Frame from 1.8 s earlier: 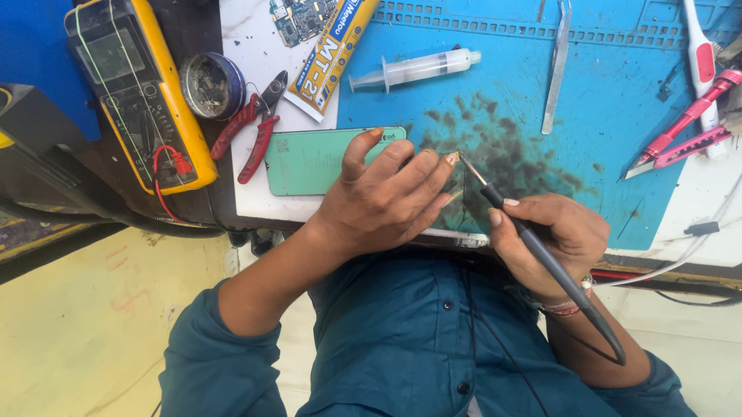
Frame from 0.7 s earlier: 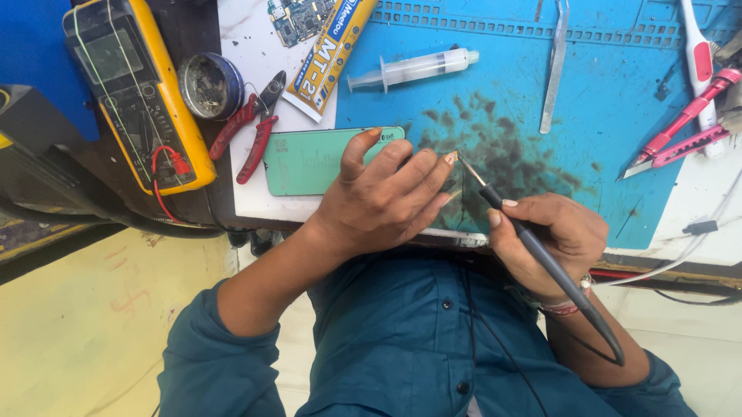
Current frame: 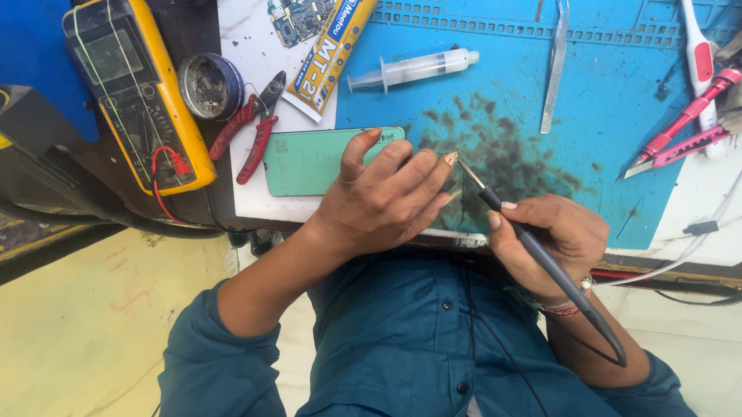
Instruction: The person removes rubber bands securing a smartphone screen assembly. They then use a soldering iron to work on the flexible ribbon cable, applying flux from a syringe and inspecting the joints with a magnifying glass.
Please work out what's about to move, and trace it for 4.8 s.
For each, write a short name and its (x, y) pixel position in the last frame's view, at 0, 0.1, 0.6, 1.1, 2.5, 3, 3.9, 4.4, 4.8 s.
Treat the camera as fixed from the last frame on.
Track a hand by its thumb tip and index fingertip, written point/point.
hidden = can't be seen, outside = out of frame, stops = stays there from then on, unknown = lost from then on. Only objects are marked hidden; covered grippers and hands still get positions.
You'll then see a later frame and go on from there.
soldering iron: (534, 247) (534, 248) (535, 248) (549, 240) (541, 220) (544, 209) (611, 173) (663, 106) (703, 128)
green phone screen assembly with ribbon cable: (330, 162) (330, 162) (331, 160) (326, 162) (359, 121) (453, 155) (505, 146) (501, 153) (557, 161)
metal tweezers: (556, 67) (556, 67) (556, 67) (556, 67) (556, 67) (556, 67) (688, 46) outside (688, 43)
left hand: (446, 192)/(447, 152) (446, 192)/(448, 152) (446, 191)/(450, 150) (440, 199)/(442, 162) (351, 136)/(354, 108) (441, 182)/(451, 160) (423, 214)/(395, 168) (437, 196)/(399, 152) (493, 235)/(465, 163)
right hand: (494, 212)/(512, 209) (494, 213)/(512, 209) (496, 213)/(513, 211) (522, 206)/(542, 199) (495, 202)/(545, 165) (470, 225)/(529, 165) (549, 192)/(595, 105) (630, 102)/(686, 55) (682, 93)/(717, 62)

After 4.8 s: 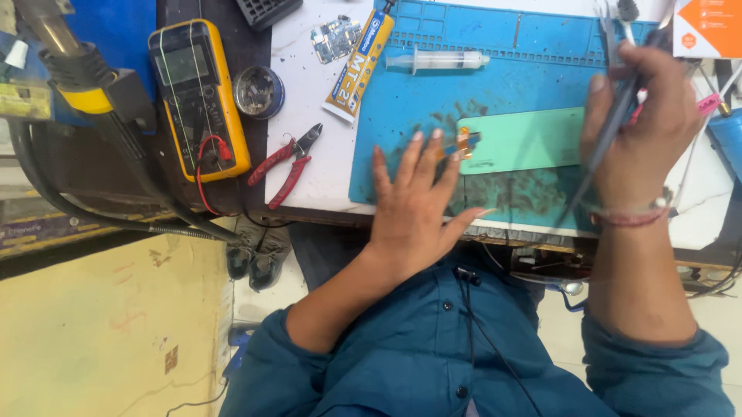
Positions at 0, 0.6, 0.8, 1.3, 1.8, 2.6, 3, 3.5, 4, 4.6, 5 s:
soldering iron: (620, 110) (490, 155) (487, 157) (481, 150) (464, 157) (471, 161) (511, 198) (506, 223) stops
green phone screen assembly with ribbon cable: (524, 140) (555, 132) (549, 127) (545, 128) (543, 128) (541, 131) (537, 135) stops
left hand: (480, 211)/(454, 152) (414, 178)/(405, 168) (414, 183)/(405, 167) (434, 201)/(423, 170) (429, 197)/(423, 167) stops
right hand: (602, 89)/(617, 63) (458, 137)/(479, 121) (456, 142)/(477, 126) (448, 148)/(475, 124) (436, 161)/(453, 128) (445, 154)/(466, 132) (490, 182)/(487, 159) (465, 200)/(473, 191) stops

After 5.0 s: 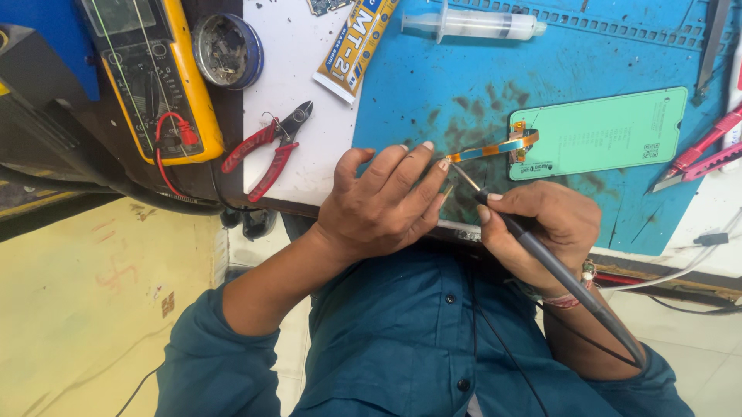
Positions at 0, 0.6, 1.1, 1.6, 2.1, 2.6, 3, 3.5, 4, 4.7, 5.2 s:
soldering iron: (533, 247) (532, 246) (532, 245) (532, 243) (533, 244) (532, 244) (531, 241) (527, 239) (582, 184) (689, 128) (689, 128)
green phone screen assembly with ribbon cable: (596, 134) (594, 134) (594, 132) (595, 132) (597, 133) (601, 136) (608, 143) (613, 154) (642, 168) (663, 231) (663, 231)
clear flux syringe: (477, 24) (477, 24) (477, 24) (477, 24) (477, 24) (477, 24) (477, 24) (477, 24) (477, 24) (477, 24) (450, 145)
left hand: (439, 195)/(439, 159) (437, 195)/(440, 159) (436, 194)/(440, 157) (436, 193)/(440, 158) (437, 193)/(440, 158) (437, 192)/(440, 158) (436, 191)/(441, 159) (437, 190)/(442, 157) (435, 188)/(438, 156) (433, 193)/(435, 162) (434, 201)/(425, 190)
right hand: (483, 207)/(499, 200) (483, 207)/(497, 200) (483, 205)/(497, 199) (484, 204)/(496, 197) (483, 204)/(496, 197) (482, 203)/(495, 194) (480, 202)/(495, 193) (481, 199)/(492, 191) (565, 151)/(584, 124) (509, 79)/(500, 34) (469, 177)/(477, 142)

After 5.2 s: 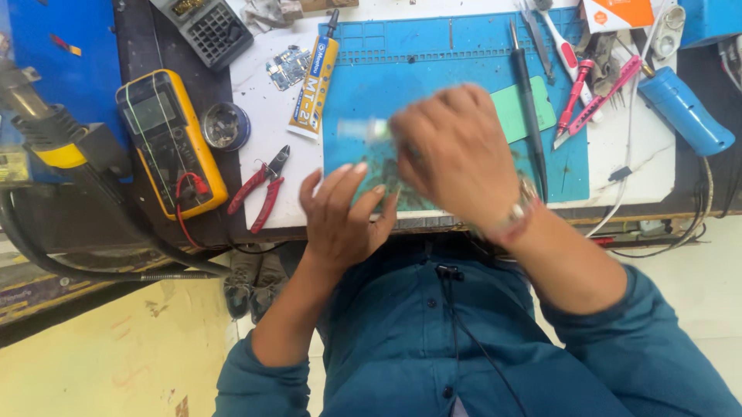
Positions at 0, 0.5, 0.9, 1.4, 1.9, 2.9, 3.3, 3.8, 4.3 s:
green phone screen assembly with ribbon cable: (510, 112) (510, 112) (510, 112) (510, 112) (510, 112) (510, 112) (510, 112) (510, 112) (484, 103)
clear flux syringe: (380, 130) (384, 226) (397, 223) (403, 226) (402, 223) (409, 237) (410, 238) (380, 185) (352, 107)
pink precision screwdriver: (573, 100) (570, 93) (668, 89) (689, 104) (657, 110) (515, 184) (515, 186) (527, 176) (445, 132)
pink utility knife: (599, 101) (627, 74) (622, 50) (625, 32) stops
left hand: (393, 192)/(381, 178) (394, 233)/(384, 210) (401, 235)/(395, 214) (408, 238)/(402, 217) (407, 237)/(402, 216) (405, 248)/(404, 230) (408, 250)/(409, 233) (378, 196)/(372, 172) (370, 156)/(354, 133)
right hand: (404, 156)/(398, 127) (554, 112)/(570, 116) (643, 89)/(643, 77) (658, 98)/(655, 97) (689, 94)/(639, 93) (487, 196)/(480, 184) (488, 198)/(479, 186) (512, 185)/(498, 174) (420, 138)/(424, 118)

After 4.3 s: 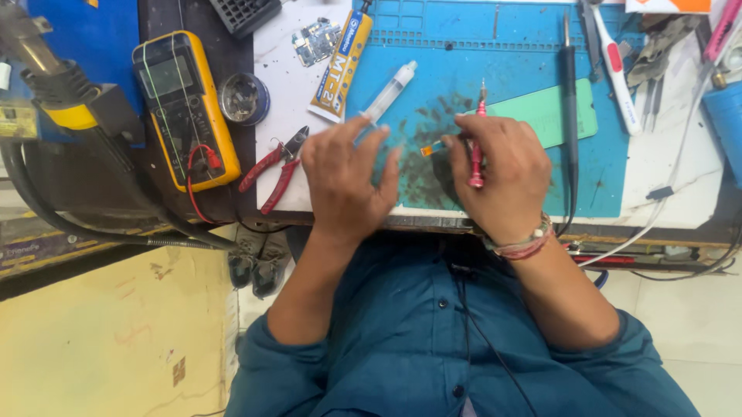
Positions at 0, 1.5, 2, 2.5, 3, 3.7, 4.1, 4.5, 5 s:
green phone screen assembly with ribbon cable: (536, 117) (515, 123) (515, 123) (516, 122) (516, 123) (516, 125) (514, 123) (524, 112) (519, 127)
pink precision screwdriver: (479, 139) (436, 186) (429, 185) (427, 189) (428, 189) (428, 192) (441, 189) (478, 20) (478, 20)
left hand: (397, 154)/(384, 128) (415, 187)/(408, 158) (415, 187)/(408, 158) (413, 186)/(407, 157) (411, 187)/(407, 157) (409, 185)/(406, 157) (407, 185)/(404, 157) (402, 185)/(399, 155) (408, 191)/(407, 160)
right hand: (452, 142)/(460, 122) (437, 188)/(438, 175) (431, 191)/(429, 177) (432, 200)/(422, 182) (441, 208)/(418, 187) (441, 206)/(417, 191) (450, 192)/(440, 180) (428, 138)/(446, 97) (622, 137)/(629, 123)

